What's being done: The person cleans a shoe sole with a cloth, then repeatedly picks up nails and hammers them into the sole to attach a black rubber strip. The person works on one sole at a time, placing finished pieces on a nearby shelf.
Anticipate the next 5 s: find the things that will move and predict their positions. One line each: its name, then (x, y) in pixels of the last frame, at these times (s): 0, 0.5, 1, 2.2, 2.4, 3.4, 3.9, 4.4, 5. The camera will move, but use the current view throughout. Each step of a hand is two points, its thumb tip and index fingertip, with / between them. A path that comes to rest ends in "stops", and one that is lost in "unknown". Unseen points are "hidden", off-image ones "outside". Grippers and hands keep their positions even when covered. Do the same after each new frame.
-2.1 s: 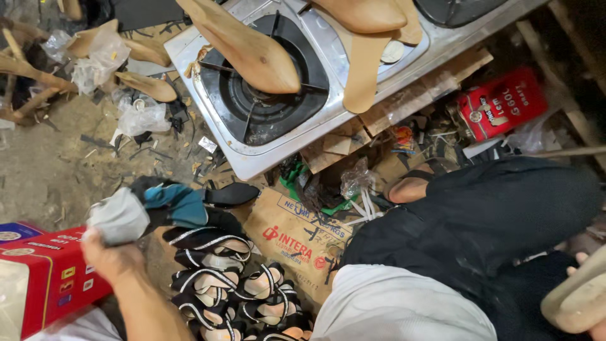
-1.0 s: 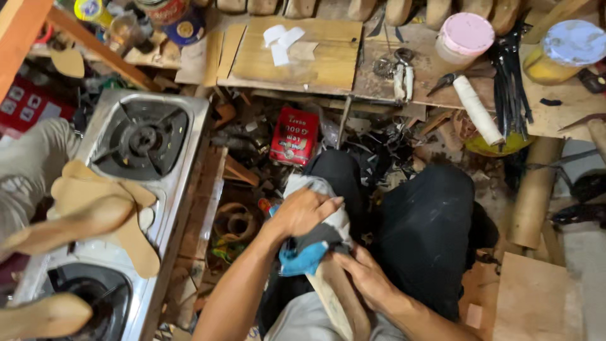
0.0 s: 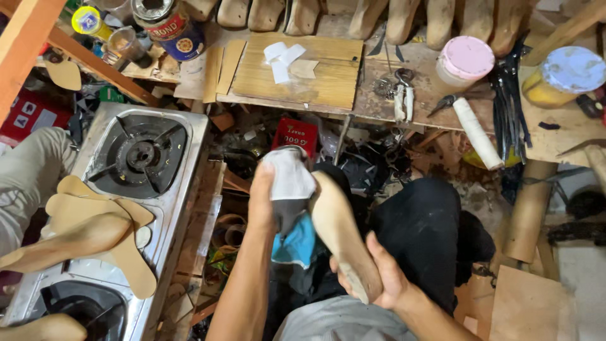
grey, black and blue cloth: (291, 204) (321, 230) (287, 240) (363, 198) (384, 228) (440, 207) (385, 186) (389, 172) (379, 182)
pale wooden shoe last: (343, 237) (371, 180) (362, 204) hidden hidden hidden (377, 267) stops
wooden shoe last: (367, 17) (367, 17) (367, 17) (367, 17) (367, 17) (369, 152) (365, 182) (372, 161) (408, 137)
left hand: (281, 172)/(293, 158) (384, 267)/(380, 244) (281, 245)/(274, 233) (370, 269)/(380, 252) (356, 148)/(354, 136) (356, 150)/(353, 132) (369, 177)/(384, 168) (384, 150)/(372, 121) (373, 158)/(395, 135)
right hand: (365, 233)/(332, 240) (375, 194)/(362, 188) (374, 221)/(360, 211) (371, 217)/(355, 210) (427, 226)/(414, 214) (418, 191)/(428, 165) (419, 145)/(423, 127) (407, 160)/(430, 121) (392, 197)/(397, 170)

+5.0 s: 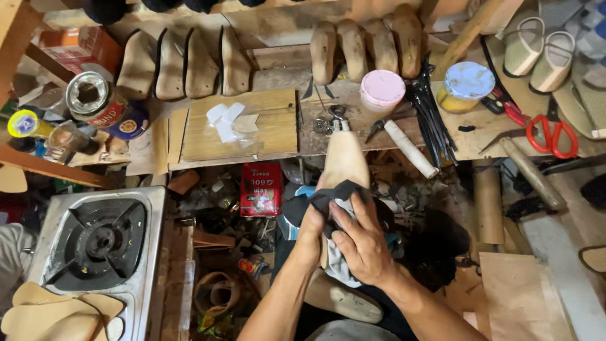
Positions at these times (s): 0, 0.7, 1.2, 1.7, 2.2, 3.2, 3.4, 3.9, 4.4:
grey, black and blue cloth: (331, 218) (339, 232) (326, 232) (326, 232) (327, 225) (384, 209) (376, 215) (349, 244) (348, 243)
wooden shoe last: (343, 175) (326, 160) (285, 98) (284, 45) (285, 57) stops
wooden shoe last: (323, 53) (323, 53) (323, 53) (323, 53) (320, 51) (344, 231) (338, 237) (311, 196) (316, 182)
left hand: (316, 202)/(335, 172) (316, 193)/(307, 173) (287, 121)/(265, 100) (296, 61)/(275, 40) (315, 49)/(315, 49) (314, 227)/(356, 224) (319, 219)/(344, 214) (293, 192)/(313, 181) (297, 216)/(326, 206)
right hand: (346, 229)/(345, 203) (331, 206)/(343, 181) (349, 231)/(356, 222) (347, 241)/(357, 225) (345, 238)/(352, 223) (376, 162)/(377, 152) (366, 171)/(364, 156) (324, 281)/(326, 250) (323, 271)/(323, 238)

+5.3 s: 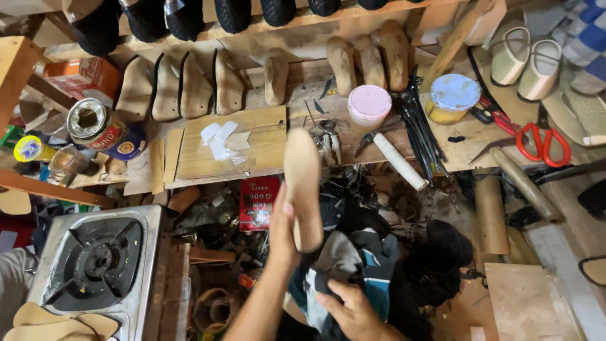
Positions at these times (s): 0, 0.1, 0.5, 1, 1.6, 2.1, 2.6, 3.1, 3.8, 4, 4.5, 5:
grey, black and blue cloth: (348, 270) (338, 267) (331, 260) (334, 257) (331, 255) (332, 256) (331, 256) (333, 255) (328, 250) (329, 250) (363, 240) (330, 236)
wooden shoe last: (303, 189) (298, 163) (306, 74) stops
wooden shoe last: (342, 65) (342, 65) (342, 65) (342, 65) (342, 65) (342, 65) (342, 65) (341, 58) (321, 77) (304, 147) (343, 260) (343, 217)
thin metal rod: (310, 114) (310, 114) (308, 116) (307, 119) (306, 122) (311, 126) (305, 125) hidden hidden hidden (300, 138) (300, 138)
left hand: (291, 207)/(289, 179) (294, 179)/(288, 156) (315, 78)/(294, 77) (309, 79)/(306, 70) (292, 138)/(305, 128) (302, 109)/(298, 116) (297, 116)/(290, 120) (350, 69)/(332, 77) (312, 92)/(311, 81) (292, 170)/(289, 149) (327, 289)/(334, 249) (319, 244)/(339, 236)
right hand: (323, 294)/(323, 271) (338, 289)/(334, 276) (358, 270)/(362, 257) (355, 271)/(361, 259) (360, 270)/(363, 258) (357, 270)/(360, 256) (356, 267)/(359, 253) (356, 267)/(359, 255) (352, 257)/(353, 249) (368, 246)/(369, 237) (360, 185)/(363, 175) (337, 251)/(331, 231)

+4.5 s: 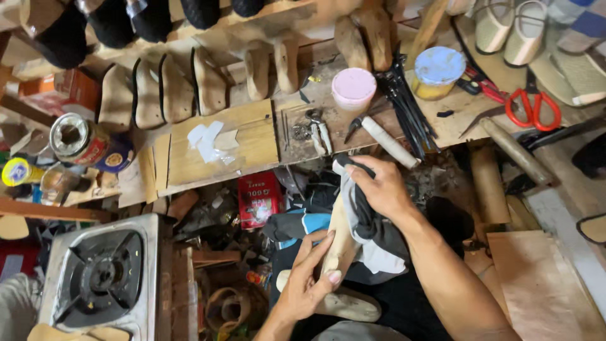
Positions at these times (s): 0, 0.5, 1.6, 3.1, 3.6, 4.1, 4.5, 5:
grey, black and blue cloth: (360, 223) (326, 222) (335, 233) (322, 248) (324, 244) (326, 241) (328, 238) (332, 204)
wooden shoe last: (339, 244) (337, 202) (312, 189) (312, 53) (314, 59) stops
wooden shoe last: (351, 44) (351, 44) (351, 44) (351, 44) (353, 51) (339, 53) (283, 94) (298, 198)
left hand: (327, 274)/(331, 235) (318, 232)/(337, 222) (304, 217)/(335, 211) (325, 63)/(308, 56) (367, 46)/(343, 39) (336, 39)/(332, 44) (274, 102)/(278, 106) (281, 221)/(298, 201)
right hand: (351, 168)/(353, 158) (335, 237)/(326, 218) (335, 255)/(334, 248) (349, 252)/(349, 240) unknown

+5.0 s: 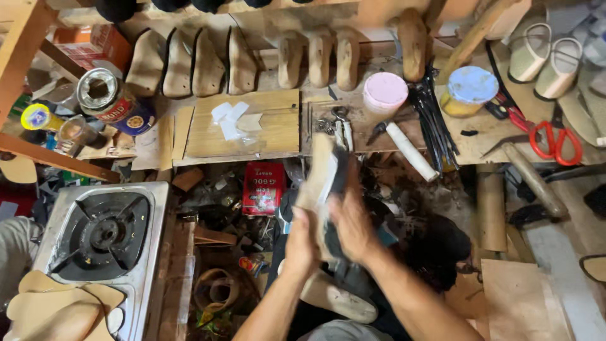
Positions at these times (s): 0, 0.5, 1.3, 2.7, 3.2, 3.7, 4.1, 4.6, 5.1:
grey, black and blue cloth: (341, 204) (378, 228) (342, 249) (345, 235) (345, 235) (345, 235) (345, 235) (358, 247) (355, 247)
wooden shoe last: (317, 189) (356, 224) (339, 201) (377, 47) stops
darker brown wooden shoe last: (412, 45) (412, 45) (412, 45) (412, 45) (414, 38) (424, 49) (347, 153) (292, 222) (314, 205)
left hand: (297, 209)/(314, 193) (353, 255)/(351, 212) (315, 217)/(344, 213) (369, 272)/(372, 255) unknown
right hand: (332, 201)/(345, 168) (389, 174)/(388, 161) (342, 269)/(341, 245) (388, 38)/(389, 49) (387, 43)/(400, 48) (431, 31)/(438, 37) (377, 176)/(382, 145) (384, 238)/(379, 231) (327, 263)/(318, 237)

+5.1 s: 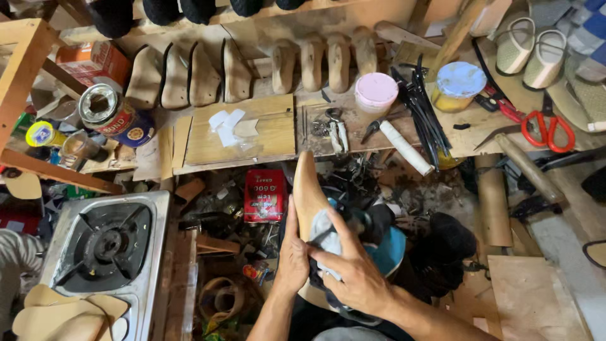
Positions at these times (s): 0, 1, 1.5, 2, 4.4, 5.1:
grey, black and blue cloth: (355, 246) (358, 254) (346, 274) (399, 232) hidden hidden
pale wooden shoe last: (322, 298) (322, 298) (322, 298) (322, 298) (322, 298) (320, 255)
darker brown wooden shoe last: (310, 204) (318, 225) (305, 220) (353, 279) (404, 46) (394, 49)
left hand: (301, 245)/(294, 202) (286, 238)/(315, 218) (297, 241)/(313, 239) (340, 304)/(344, 255) unknown
right hand: (325, 261)/(315, 235) (354, 212)/(351, 197) (340, 269)/(354, 228) (385, 188)/(368, 171) (415, 40)/(420, 29) (347, 272)/(345, 253)

